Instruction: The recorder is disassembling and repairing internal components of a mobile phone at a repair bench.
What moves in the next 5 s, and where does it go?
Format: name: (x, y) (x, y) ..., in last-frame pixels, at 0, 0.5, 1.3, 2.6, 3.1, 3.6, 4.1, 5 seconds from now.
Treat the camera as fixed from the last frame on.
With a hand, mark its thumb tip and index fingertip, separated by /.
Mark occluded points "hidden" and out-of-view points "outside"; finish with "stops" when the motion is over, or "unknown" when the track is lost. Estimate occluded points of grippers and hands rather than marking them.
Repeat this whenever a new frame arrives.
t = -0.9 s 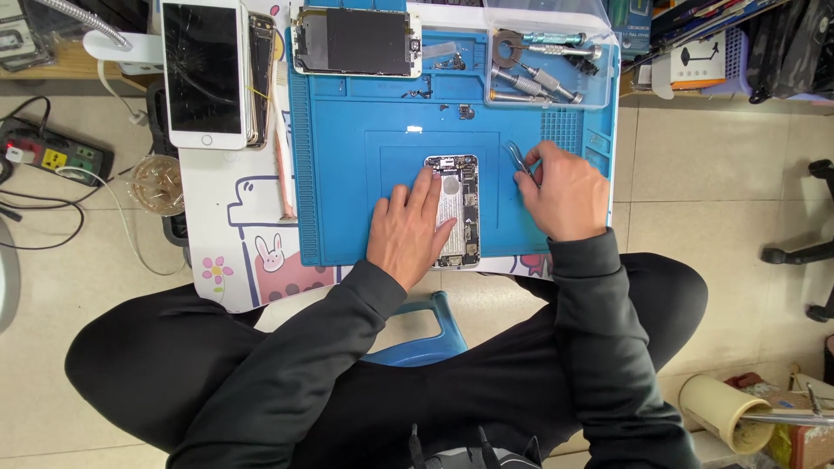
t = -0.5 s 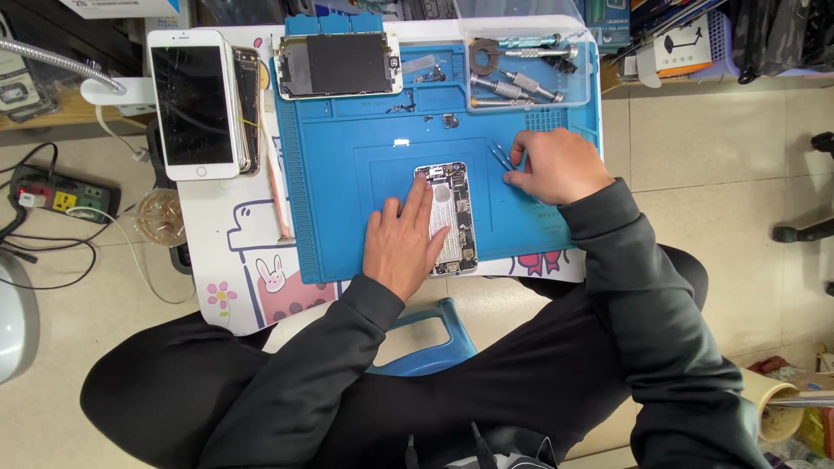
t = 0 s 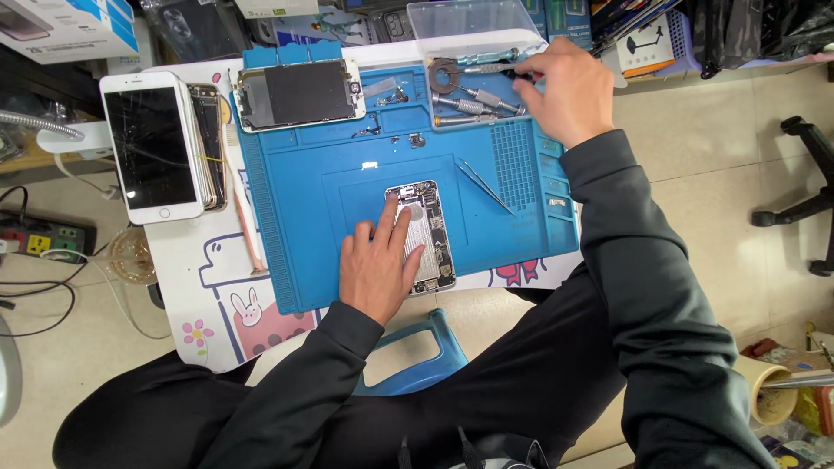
silver precision screwdriver: (496, 69) (496, 75) (469, 164) (412, 186) (401, 194) stops
left hand: (419, 244)/(403, 207) (422, 253)/(406, 208) (428, 255)/(413, 216) stops
right hand: (523, 82)/(523, 71) (519, 82)/(521, 74) (468, 153)/(462, 143) (400, 187)/(401, 157) (385, 190)/(384, 172) (385, 187)/(381, 172) (392, 183)/(381, 165) (391, 190)/(383, 165)

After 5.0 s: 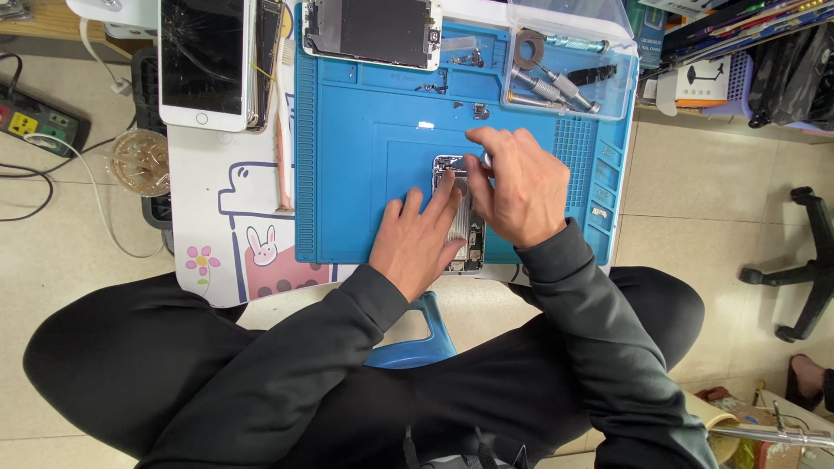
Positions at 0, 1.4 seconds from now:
right hand: (468, 156)/(466, 127) (486, 144)/(482, 138)

